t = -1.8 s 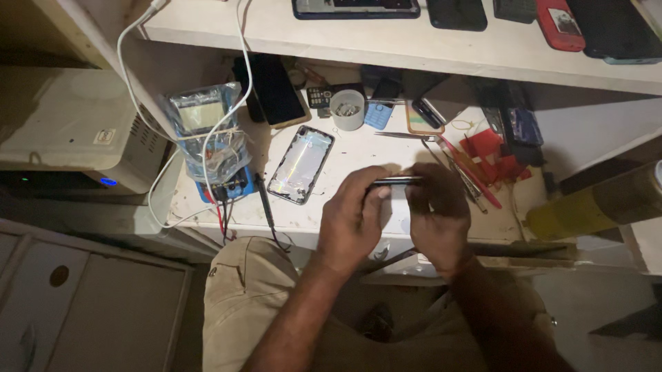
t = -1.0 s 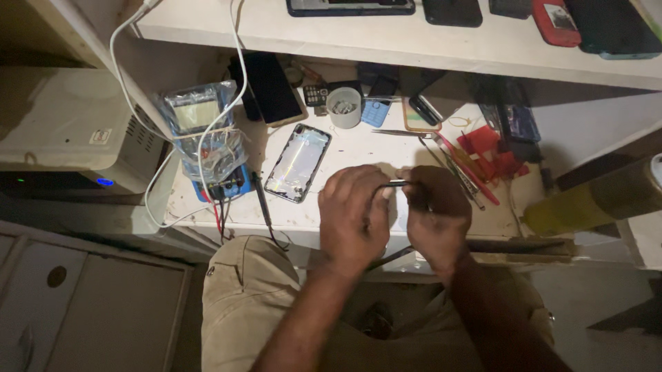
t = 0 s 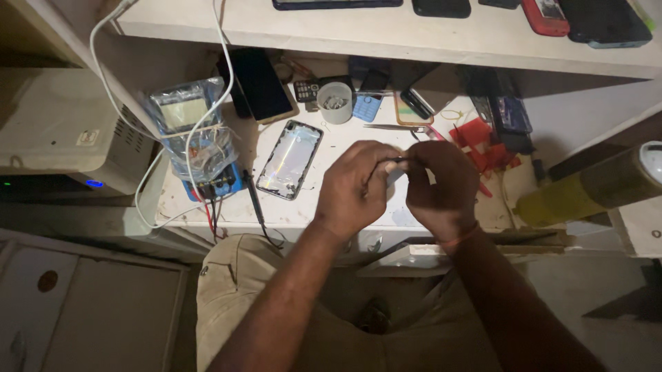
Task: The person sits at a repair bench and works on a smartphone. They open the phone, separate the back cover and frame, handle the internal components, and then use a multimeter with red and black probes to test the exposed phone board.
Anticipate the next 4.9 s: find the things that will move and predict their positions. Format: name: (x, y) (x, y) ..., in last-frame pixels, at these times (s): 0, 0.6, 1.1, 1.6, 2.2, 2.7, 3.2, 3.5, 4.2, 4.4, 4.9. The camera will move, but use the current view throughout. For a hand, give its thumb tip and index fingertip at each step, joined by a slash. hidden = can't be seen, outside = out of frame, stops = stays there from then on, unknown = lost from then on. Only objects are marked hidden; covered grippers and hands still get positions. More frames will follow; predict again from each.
black-screen smartphone with silver rim: (397, 160) (388, 184) (391, 189) (390, 206) (381, 198) (377, 197) (370, 198) (363, 202) (361, 198) (369, 188) (379, 187)
left hand: (384, 165)/(396, 154) (381, 190)/(377, 174) (381, 195)/(380, 179) (379, 210)/(383, 196) (363, 208)/(366, 191) (369, 206)/(370, 196) (369, 205)/(362, 192) (357, 211)/(351, 205) (360, 206)/(350, 196) (372, 195)/(361, 187) (381, 196)/(379, 183)
right hand: (412, 159)/(411, 157) (402, 190)/(404, 180) (410, 190)/(409, 184) (410, 218)/(395, 210) (404, 204)/(409, 183) (408, 198)/(395, 196) (386, 200)/(379, 192) (389, 199)/(376, 191) (374, 186)/(369, 189) (385, 184)/(384, 174) (410, 189)/(407, 169)

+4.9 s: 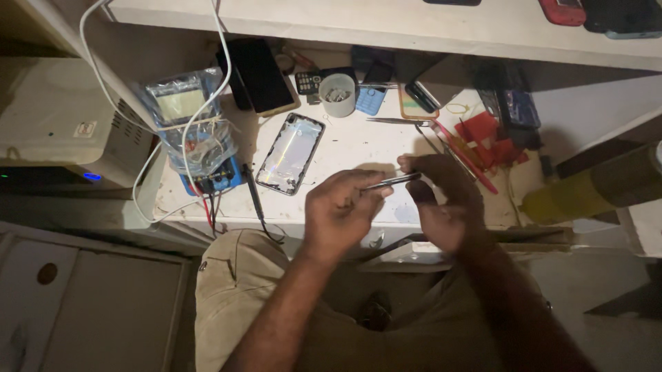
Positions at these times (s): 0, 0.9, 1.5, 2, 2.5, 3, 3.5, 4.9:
black-screen smartphone with silver rim: (383, 183) (385, 190) (378, 188) (374, 190) (382, 195) (386, 184) (391, 189) (361, 192)
left hand: (384, 192)/(382, 178) (368, 199)/(369, 189) (341, 201)/(336, 189) (369, 203)/(368, 181) (378, 203)/(377, 184) (381, 186)/(381, 170) (395, 195)/(386, 178) (352, 225)/(335, 192)
right hand: (415, 184)/(411, 165) (415, 196)/(415, 183) (419, 191)/(419, 180) (401, 190)/(401, 175) (396, 200)/(398, 187) (402, 181)/(399, 175) (418, 190)/(422, 175) (377, 231)/(380, 226)

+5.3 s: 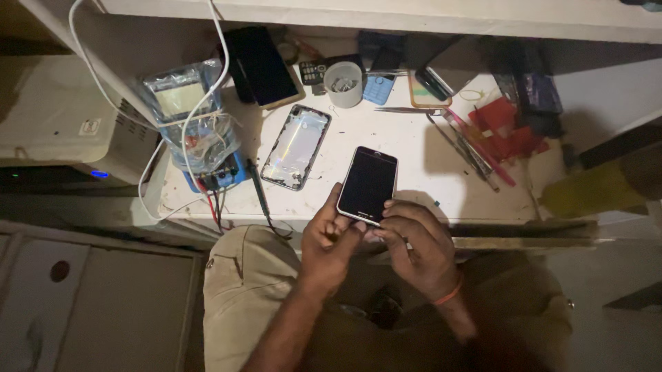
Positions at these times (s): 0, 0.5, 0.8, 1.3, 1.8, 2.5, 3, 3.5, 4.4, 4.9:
black-screen smartphone with silver rim: (367, 185) (364, 184) (362, 184) (373, 181) (376, 184) (381, 186) (378, 188) (382, 183) (395, 184) (393, 186)
left hand: (359, 229)/(343, 187) (354, 220)/(340, 182) (352, 218)/(341, 182) (352, 211)/(351, 187) (352, 209)/(350, 181) (348, 205)/(354, 184) (349, 211)/(346, 184) (351, 219)/(342, 181) (366, 203)/(356, 184) (350, 210)/(353, 187)
right hand: (377, 230)/(382, 224) (366, 240)/(361, 205) (365, 229)/(323, 189) (361, 219)/(336, 179) (361, 234)/(342, 179) (364, 234)/(346, 181) (380, 238)/(363, 164) (380, 220)/(384, 152) (381, 212)/(402, 159) (381, 215)/(402, 159)

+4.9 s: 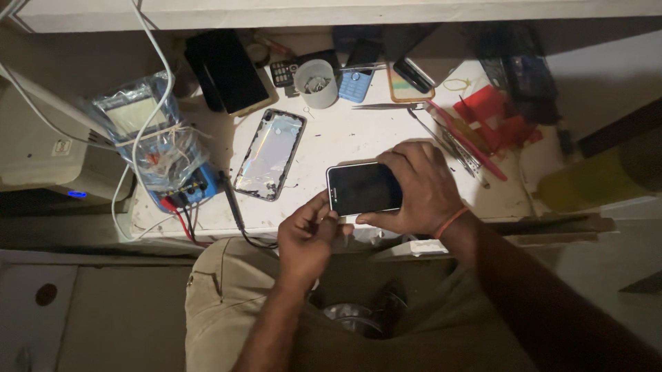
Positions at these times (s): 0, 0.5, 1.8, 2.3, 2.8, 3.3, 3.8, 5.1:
black-screen smartphone with silver rim: (375, 187) (375, 187) (378, 193) (378, 198) (377, 198) (379, 191) (384, 186) (382, 169)
left hand: (333, 214)/(336, 190) (345, 211)/(333, 192) (346, 218)/(352, 215) (345, 212)/(341, 213) (342, 203)/(341, 200) (344, 191)/(350, 186) (352, 195)/(355, 181) (371, 197)/(362, 163)
right hand: (363, 219)/(381, 158) (364, 219)/(381, 157) (368, 232)/(367, 164) (367, 235)/(371, 169) (364, 235)/(369, 170) (364, 228)/(375, 165) (366, 215)/(383, 165) (389, 179)/(375, 135)

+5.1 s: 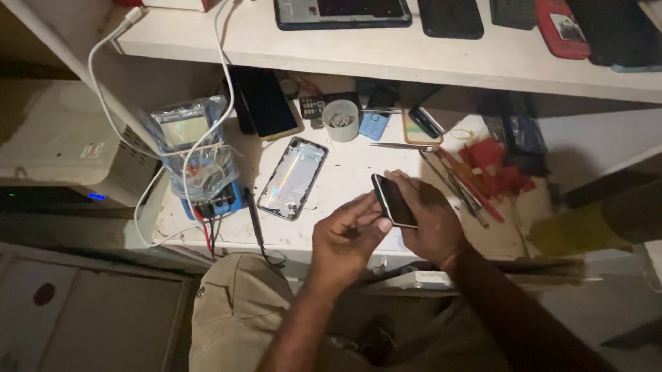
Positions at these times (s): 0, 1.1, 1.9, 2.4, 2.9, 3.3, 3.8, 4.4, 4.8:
black-screen smartphone with silver rim: (396, 200) (387, 209) (371, 194) (376, 195) (374, 197) (373, 197) (369, 189) (374, 193) (352, 174)
left hand: (385, 225)/(378, 193) (350, 198)/(350, 212) (340, 207)/(344, 206) (346, 201)/(347, 198) (332, 191)/(341, 197) (340, 192)/(345, 203) (343, 199)/(340, 209) (360, 224)/(362, 209) (352, 206)/(351, 201)
right hand: (400, 211)/(392, 170) (402, 229)/(396, 181) (413, 197)/(428, 163) (414, 198)/(417, 172) (414, 192)/(407, 183) (410, 204)/(410, 184) (415, 193)/(411, 194) (388, 202)/(386, 195) (369, 224)/(362, 202)

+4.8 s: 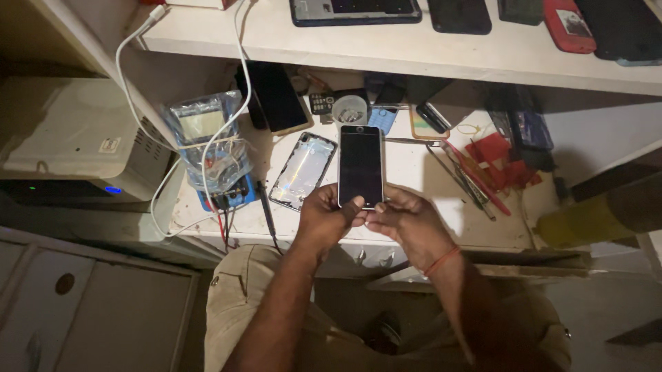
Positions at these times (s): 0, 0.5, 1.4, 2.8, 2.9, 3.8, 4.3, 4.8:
black-screen smartphone with silver rim: (361, 167) (360, 170) (362, 163) (386, 206) (387, 208) (385, 221) (374, 217) (372, 208)
left hand: (361, 199)/(360, 194) (361, 201)/(359, 196) (360, 199)/(362, 191) (385, 234)/(393, 183) (390, 235)/(398, 186) (379, 239)/(395, 197) (378, 236)/(397, 199) (385, 222)/(393, 193)
right hand: (377, 216)/(370, 195) (375, 199)/(371, 197) (381, 198)/(377, 195) (424, 209)/(443, 182) (417, 209)/(436, 182) (417, 223)/(429, 207) (407, 221)/(408, 220) (399, 210)/(393, 199)

